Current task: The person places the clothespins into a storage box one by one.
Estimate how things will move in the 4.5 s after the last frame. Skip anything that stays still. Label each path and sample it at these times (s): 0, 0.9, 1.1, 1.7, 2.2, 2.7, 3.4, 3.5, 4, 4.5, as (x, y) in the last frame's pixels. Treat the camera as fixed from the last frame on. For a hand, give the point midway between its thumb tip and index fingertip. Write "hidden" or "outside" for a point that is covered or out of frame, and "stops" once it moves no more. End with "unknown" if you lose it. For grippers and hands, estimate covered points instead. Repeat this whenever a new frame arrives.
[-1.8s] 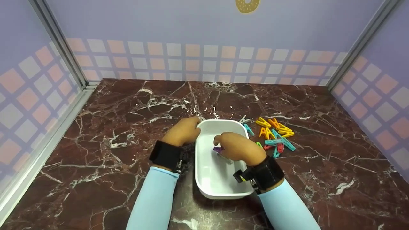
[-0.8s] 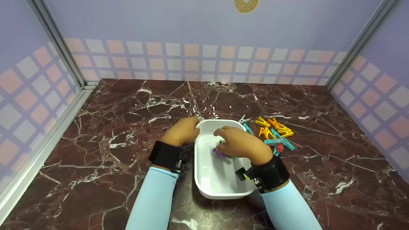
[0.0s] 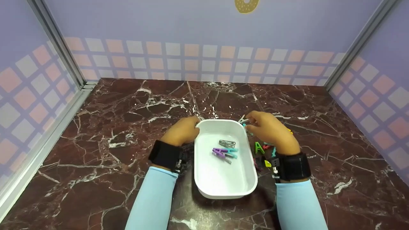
teal clothespin: (245, 126) hidden hidden (247, 131) (250, 128) (245, 124) (227, 134) (224, 136) (221, 143) (223, 146)
right hand: (243, 120) (240, 130) (241, 132) (241, 130) (246, 129) (245, 126) (224, 132) (222, 135) (221, 141) (221, 140)

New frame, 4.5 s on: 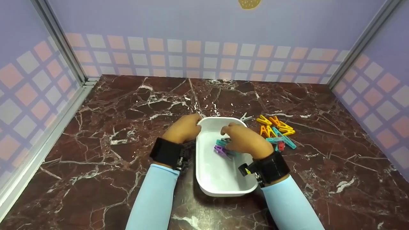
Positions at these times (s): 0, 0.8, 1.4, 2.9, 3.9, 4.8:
green clothespin: (261, 148) (261, 148) (261, 148) hidden hidden (251, 128)
right hand: (222, 138) (234, 125) (254, 133) (249, 138) (245, 135) (248, 129)

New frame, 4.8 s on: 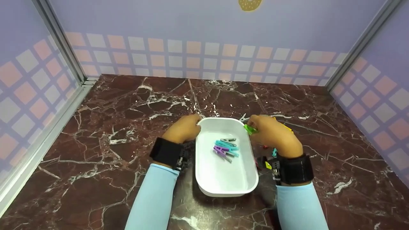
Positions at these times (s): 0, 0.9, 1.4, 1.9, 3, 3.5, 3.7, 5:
green clothespin: (250, 129) (227, 139) (225, 139) (228, 141) stops
right hand: (247, 129) (227, 138) (225, 136) (223, 140) (257, 123) (250, 129) (250, 129) (244, 137)

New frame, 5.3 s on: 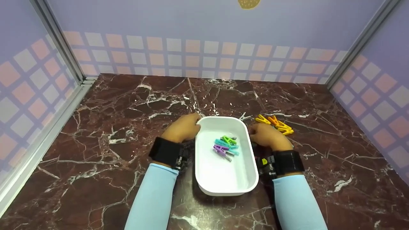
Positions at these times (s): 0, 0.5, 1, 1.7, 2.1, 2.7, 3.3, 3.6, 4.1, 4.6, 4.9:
teal clothespin: hidden hidden hidden (250, 131) (247, 129) (233, 134) (222, 142) (222, 141) (219, 143) stops
right hand: (246, 134) (246, 136) (245, 136) (249, 132) (245, 129) (232, 134) (223, 143) (221, 142) (221, 138) (237, 121) (249, 125)

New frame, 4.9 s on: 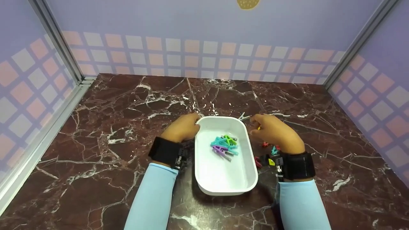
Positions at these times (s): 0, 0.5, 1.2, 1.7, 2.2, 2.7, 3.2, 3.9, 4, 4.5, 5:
red clothespin: (258, 163) (258, 163) (256, 157) (256, 157) (263, 146) (251, 127) (238, 138) (233, 137) (230, 137) stops
right hand: (248, 125) (255, 140) (249, 158) (250, 157) (261, 148) (252, 131) (234, 140) (229, 140) (228, 138) (227, 145) (226, 141)

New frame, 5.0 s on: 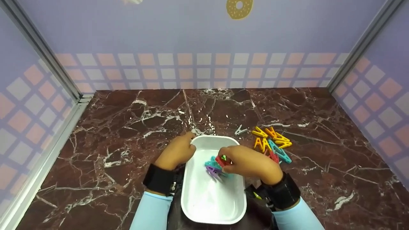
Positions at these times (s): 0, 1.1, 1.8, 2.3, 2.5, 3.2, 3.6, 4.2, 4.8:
white plastic storage box: (214, 179) (225, 183) (228, 188) stops
red clothespin: (222, 162) (222, 165) (220, 172) stops
red clothespin: (273, 156) (273, 156) (273, 156) (273, 156) (273, 156) (268, 151) (266, 146) (236, 154) (226, 163)
left hand: (193, 141) (192, 148) stops
right hand: (219, 163) (220, 166) (234, 151) (271, 148) (273, 154) (269, 149) (262, 146) (231, 155) (222, 162)

